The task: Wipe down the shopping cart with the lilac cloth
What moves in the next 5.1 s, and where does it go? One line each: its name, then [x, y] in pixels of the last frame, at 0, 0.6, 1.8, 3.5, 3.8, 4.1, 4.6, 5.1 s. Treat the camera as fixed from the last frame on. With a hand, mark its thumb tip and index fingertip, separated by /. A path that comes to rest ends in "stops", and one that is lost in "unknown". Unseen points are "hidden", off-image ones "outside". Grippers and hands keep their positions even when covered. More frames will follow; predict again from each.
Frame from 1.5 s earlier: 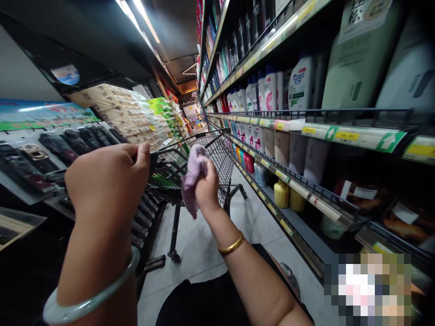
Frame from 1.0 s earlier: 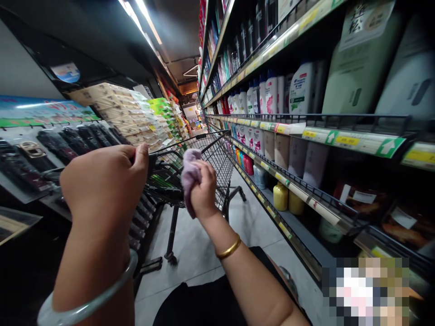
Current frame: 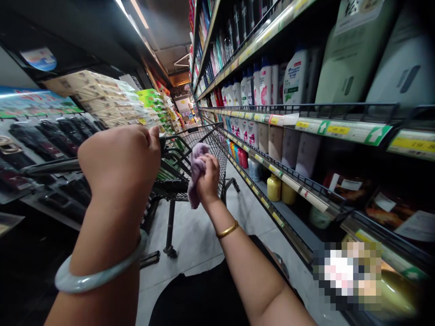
lilac cloth: [197, 169] [208, 171] hidden [202, 180] [196, 171] [197, 171] [178, 169] [203, 150]
black wire shopping cart: [182, 167] [187, 167] [185, 170] [175, 170] [175, 170] [174, 168] [160, 176] [166, 184]
left hand: [161, 128]/[161, 135] [167, 127]/[164, 134] [170, 129]/[166, 133] [155, 133]/[146, 148] [152, 133]/[147, 148] [118, 133]/[134, 158] [83, 140]/[111, 173] [129, 127]/[142, 172]
right hand: [201, 168]/[200, 162] [211, 170]/[207, 166] unknown

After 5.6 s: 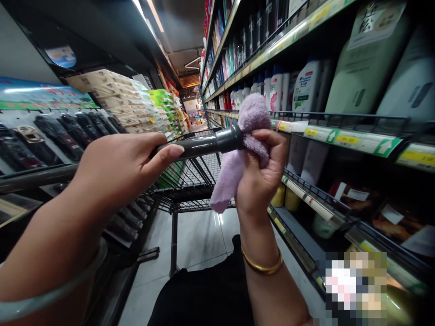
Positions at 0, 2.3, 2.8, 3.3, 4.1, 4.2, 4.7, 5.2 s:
lilac cloth: [243, 145] hidden hidden [237, 175] [223, 155] [209, 172] [168, 192] [186, 172]
black wire shopping cart: [190, 177] [180, 196] [174, 204] [175, 197] [138, 213] [136, 220] [146, 228] [128, 242]
left hand: [182, 145]/[156, 163] [215, 141]/[186, 154] [218, 142]/[181, 155] [220, 141]/[188, 152] [161, 139]/[163, 150] [126, 142]/[136, 154] [92, 156]/[112, 168] [87, 159]/[110, 172]

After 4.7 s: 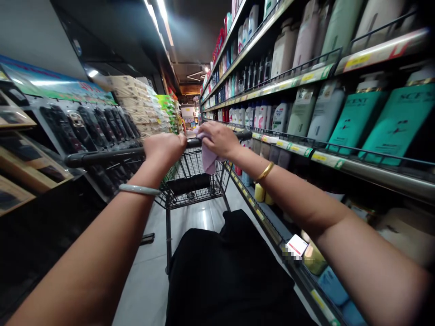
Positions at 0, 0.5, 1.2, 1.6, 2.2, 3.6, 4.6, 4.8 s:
lilac cloth: [208, 157] [217, 149] [205, 154] [199, 156] [214, 146] [196, 153] [185, 156] [174, 162]
black wire shopping cart: [192, 176] [184, 180] [182, 189] [179, 190] [179, 187] [176, 187] [169, 192] [166, 199]
left hand: [183, 135]/[176, 145] [182, 136]/[177, 146] [185, 142]/[181, 150] [168, 143]/[163, 155] [168, 142]/[163, 154] [172, 145]/[174, 152] [147, 152]/[147, 160] [149, 150]/[148, 159]
right hand: [207, 133]/[203, 131] [210, 129]/[212, 129] [203, 137]/[200, 133] [199, 139]/[198, 132] [198, 136]/[198, 133] [188, 144]/[185, 136] [172, 146]/[169, 139] [166, 151]/[164, 142]

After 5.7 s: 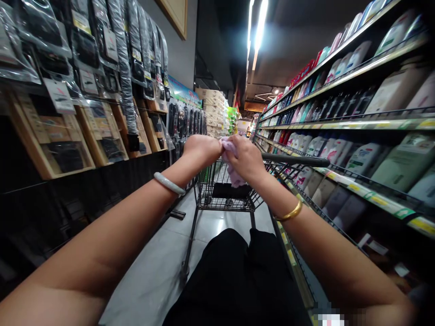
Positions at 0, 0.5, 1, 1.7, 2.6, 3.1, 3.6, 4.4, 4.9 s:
lilac cloth: [232, 161] [242, 159] [233, 155] [215, 145] [235, 155] [266, 162] [260, 187] [277, 181] [271, 181]
black wire shopping cart: [226, 181] [226, 181] [228, 181] [232, 180] [245, 181] [248, 175] [244, 166] [249, 173] [244, 171]
left hand: [221, 146]/[216, 152] [217, 147]/[213, 155] [211, 144]/[205, 152] [209, 134]/[211, 147] [229, 136]/[228, 146] [255, 143]/[255, 150] [283, 150]/[281, 152] [260, 160]/[257, 157] [240, 160]/[234, 162]
right hand: [232, 147]/[231, 142] [240, 149]/[241, 143] [232, 147]/[233, 142] [217, 148]/[217, 141] [232, 165]/[227, 163] [260, 163]/[264, 162] [269, 171]/[276, 168] [282, 175]/[290, 172] [270, 177]/[274, 174]

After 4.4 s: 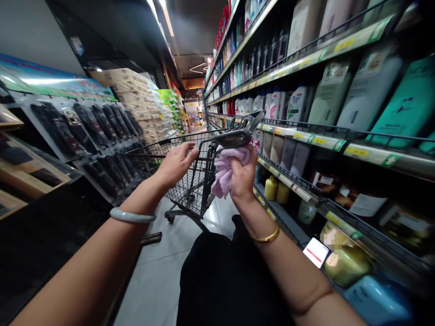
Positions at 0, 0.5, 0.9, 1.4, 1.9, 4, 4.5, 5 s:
lilac cloth: [226, 169] [221, 171] [227, 171] [230, 186] [237, 199] hidden hidden [255, 175]
black wire shopping cart: [194, 172] [193, 168] [191, 170] [189, 172] [191, 174] [189, 183] [182, 186] [179, 184]
left hand: [198, 150]/[197, 146] [181, 157]/[175, 162] [186, 158]/[176, 163] [197, 159]/[187, 167] [202, 161]/[196, 163] [188, 167]/[179, 176] [190, 168]/[181, 175] [193, 165]/[185, 173]
right hand: [229, 160]/[236, 152] [219, 167]/[222, 160] [226, 169]/[231, 164] [234, 179]/[239, 172] [239, 189]/[241, 182] unknown

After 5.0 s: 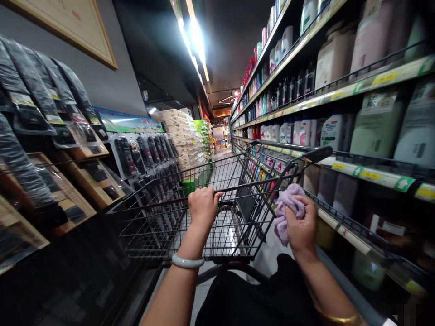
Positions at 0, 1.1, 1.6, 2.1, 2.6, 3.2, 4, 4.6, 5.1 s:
lilac cloth: [287, 210] [287, 163] [271, 179] [272, 191] [255, 233] [248, 229] [237, 182] [260, 178] [258, 180]
black wire shopping cart: [207, 210] [228, 184] [228, 189] [224, 192] [227, 193] [216, 196] [208, 195] [212, 195] [217, 194]
left hand: [221, 192]/[213, 199] [229, 182]/[223, 185] [230, 183]/[225, 178] [243, 176]/[242, 173] [246, 178]/[242, 173] [243, 181]/[243, 173] [229, 183]/[231, 177] stops
right hand: [287, 206]/[292, 198] [287, 170]/[287, 165] [276, 184]/[275, 181] [274, 196]/[273, 194] [257, 233]/[254, 232] [252, 229]/[248, 227] [243, 184]/[239, 182] [261, 179]/[259, 176] [257, 184]/[256, 181]

